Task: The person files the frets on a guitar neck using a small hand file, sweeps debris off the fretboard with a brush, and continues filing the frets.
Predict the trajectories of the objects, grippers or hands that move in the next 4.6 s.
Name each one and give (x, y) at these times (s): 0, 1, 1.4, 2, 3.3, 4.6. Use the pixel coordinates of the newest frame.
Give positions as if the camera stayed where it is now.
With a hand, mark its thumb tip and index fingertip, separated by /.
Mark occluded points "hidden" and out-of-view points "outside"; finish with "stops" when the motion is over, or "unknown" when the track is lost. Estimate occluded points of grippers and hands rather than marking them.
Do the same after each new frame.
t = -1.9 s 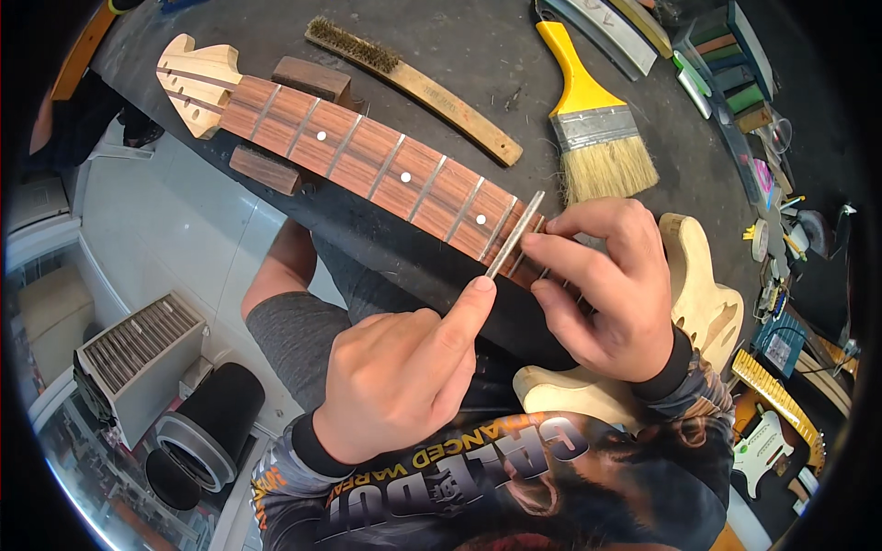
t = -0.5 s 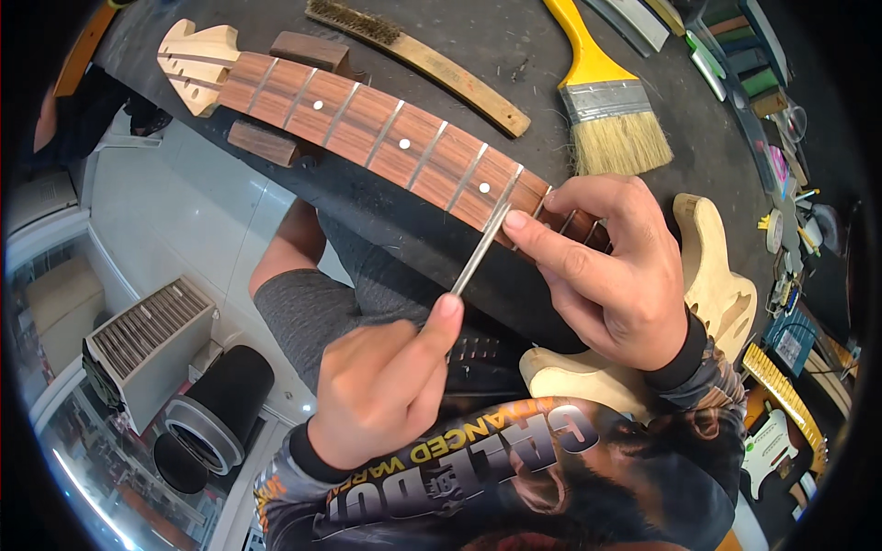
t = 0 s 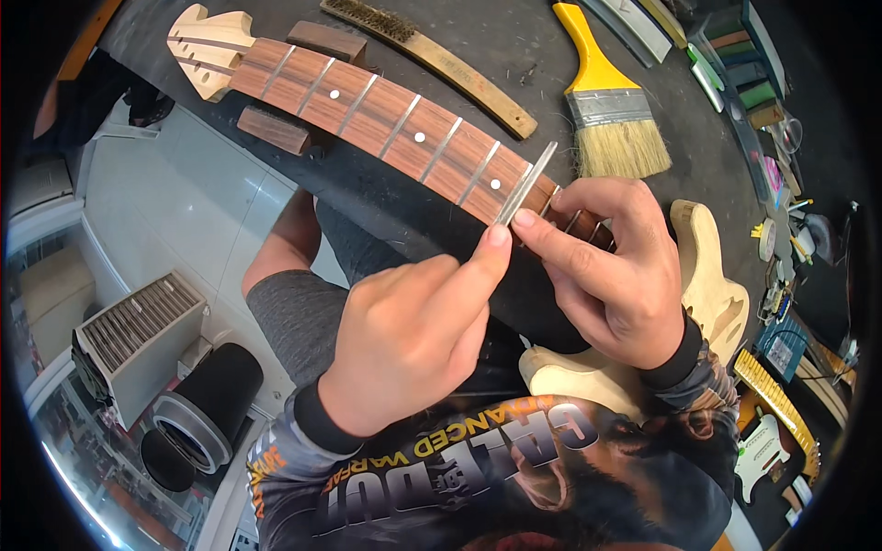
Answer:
small metal hand file: (521, 194) (520, 189) (467, 284) (450, 301) (448, 297) (476, 253)
left hand: (453, 280)/(496, 237) (452, 282)/(497, 237) (418, 348)/(446, 321) (405, 358)/(430, 334) (407, 350)/(433, 323) (441, 322)/(478, 261)

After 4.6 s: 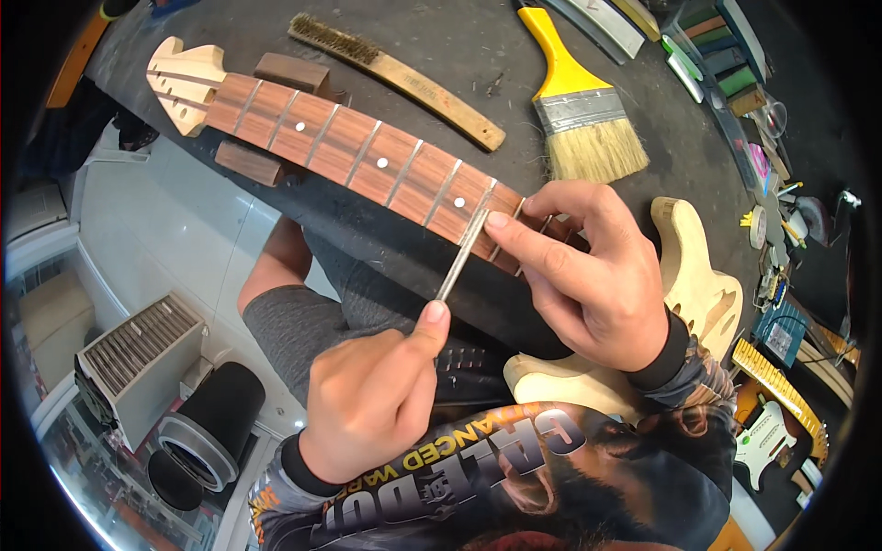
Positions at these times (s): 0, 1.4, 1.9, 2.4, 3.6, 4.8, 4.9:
small metal hand file: (458, 266) (467, 241) (499, 198) (409, 286) (427, 300) (452, 283) (444, 285)
left hand: (428, 335)/(458, 274) (432, 322)/(465, 261) (453, 297)/(484, 236) (388, 350)/(375, 317) (411, 362)/(404, 331) (409, 352)/(436, 318) (404, 355)/(431, 321)

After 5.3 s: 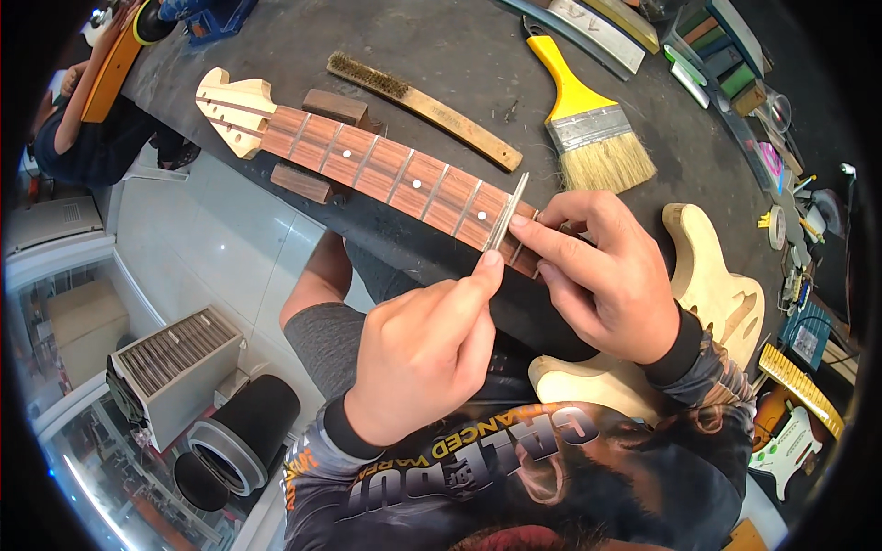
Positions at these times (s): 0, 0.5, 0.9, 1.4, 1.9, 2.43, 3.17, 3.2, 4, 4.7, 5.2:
small metal hand file: (503, 220) (473, 274) (476, 273) (512, 211) (470, 291) (515, 205) (516, 211) (507, 227) (475, 275) (291, 206) (515, 239)
left hand: (466, 308)/(491, 260) (443, 337)/(469, 288) (444, 338)/(470, 289) (475, 301)/(500, 250) (439, 352)/(461, 314) (474, 294)/(502, 246) (478, 290)/(506, 231) (468, 307)/(495, 251) (449, 332)/(469, 307) (295, 262)/(311, 223) (476, 301)/(489, 267)
right hand: (553, 267)/(518, 223) (555, 262)/(511, 223) (554, 265)/(507, 235) (560, 262)/(513, 231) (559, 262)/(510, 234) (560, 268)/(528, 235) (568, 258)/(526, 229) (566, 259)/(522, 231) (562, 261)/(514, 234) (559, 250)/(540, 194) (563, 284)/(543, 244)

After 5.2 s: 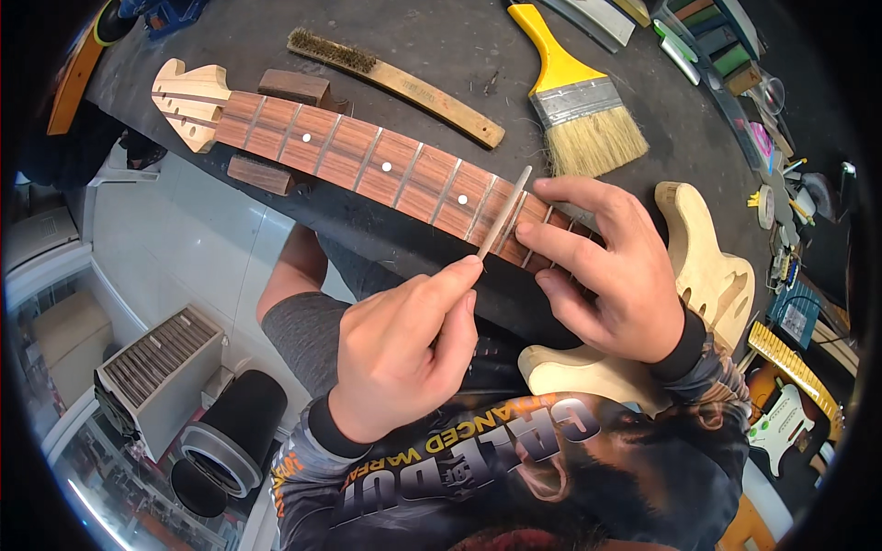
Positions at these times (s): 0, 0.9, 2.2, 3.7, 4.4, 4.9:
small metal hand file: (499, 223) (468, 282) (480, 264) (506, 208) (513, 201) (477, 266)
left hand: (458, 291)/(472, 255) (444, 337)/(463, 303) (456, 325)/(475, 289) (466, 296)/(484, 264) (478, 285)/(491, 256) (455, 325)/(469, 292)
right hand: (552, 270)/(530, 228) (552, 273)/(508, 234) (556, 267)/(519, 224) (552, 264)/(521, 219) (560, 260)/(519, 216) (557, 256)/(524, 224)

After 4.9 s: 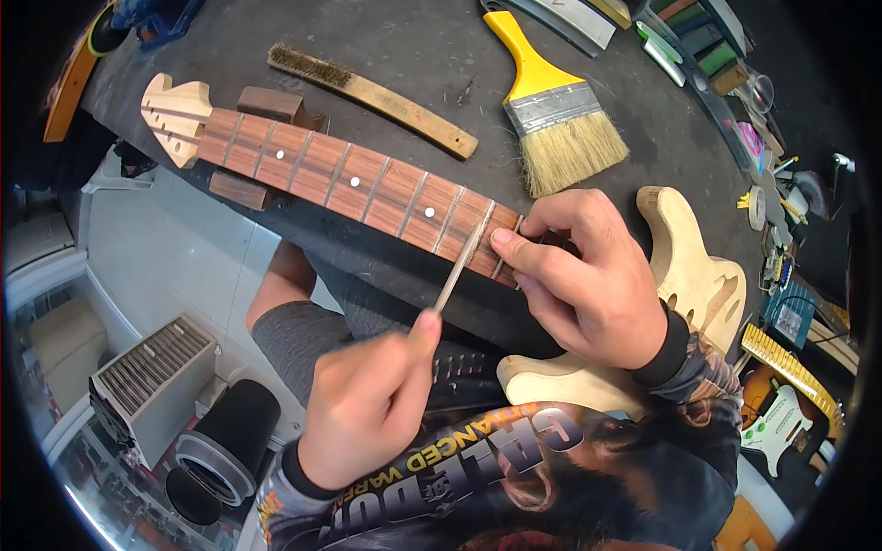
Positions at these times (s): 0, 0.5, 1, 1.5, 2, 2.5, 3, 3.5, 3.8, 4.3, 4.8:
small metal hand file: (455, 275) (495, 215) (452, 287) (493, 219) (460, 272) (484, 234) (449, 298) (480, 240) (466, 260) (446, 299) (459, 278)
left hand: (433, 334)/(446, 301) (458, 297)/(472, 268) (431, 343)/(445, 310) (455, 293)/(470, 269) (432, 326)/(449, 304) (446, 314)/(462, 277) (419, 361)/(432, 332) (441, 322)/(461, 287) (438, 315)/(459, 285) (411, 352)/(420, 351) (430, 338)/(451, 302)
right hand: (537, 266)/(502, 233) (535, 263)/(519, 240) (533, 263)/(515, 239) (552, 259)/(510, 236) (550, 259)/(504, 235) (554, 255)/(507, 230) (544, 264)/(508, 232) (544, 264)/(508, 233) (541, 264)/(508, 234) (557, 255)/(507, 232) (554, 254)/(505, 231)

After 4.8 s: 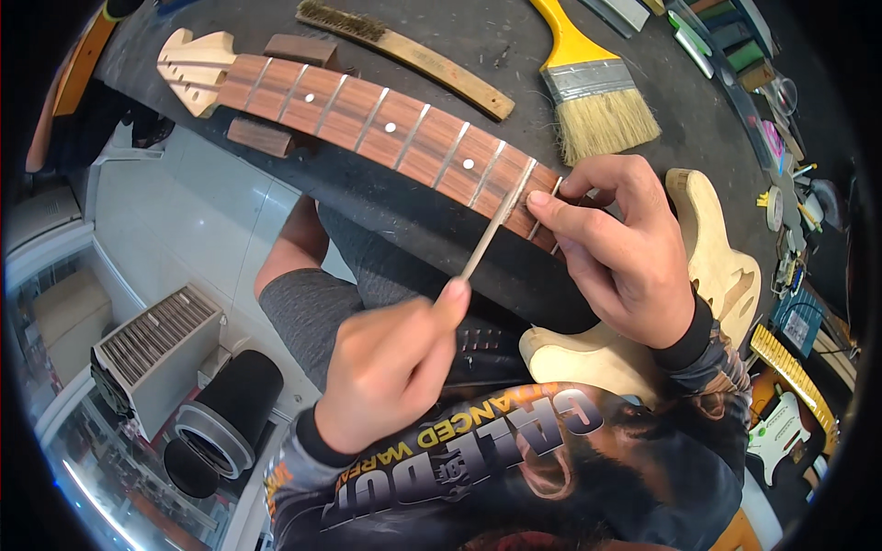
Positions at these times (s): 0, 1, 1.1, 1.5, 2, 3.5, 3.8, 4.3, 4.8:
small metal hand file: (484, 244) (527, 176) (488, 239) (467, 272) (511, 201) (453, 267) (350, 275) (356, 241) (447, 349)
left hand: (450, 307)/(475, 267) (475, 269)/(504, 225) (453, 294)/(477, 267) (433, 334)/(453, 297) (462, 292)/(488, 248) (419, 321)/(430, 316) (352, 302)/(345, 284) (341, 260)/(340, 256) (435, 356)/(427, 354)
right hand: (581, 227)/(536, 196) (576, 229)/(542, 197) (570, 230)/(541, 197) (579, 227)/(537, 197) (578, 228)/(539, 197) (566, 227)/(541, 194) (535, 230)/(517, 180) (480, 360)/(485, 350) (436, 393)/(439, 381)

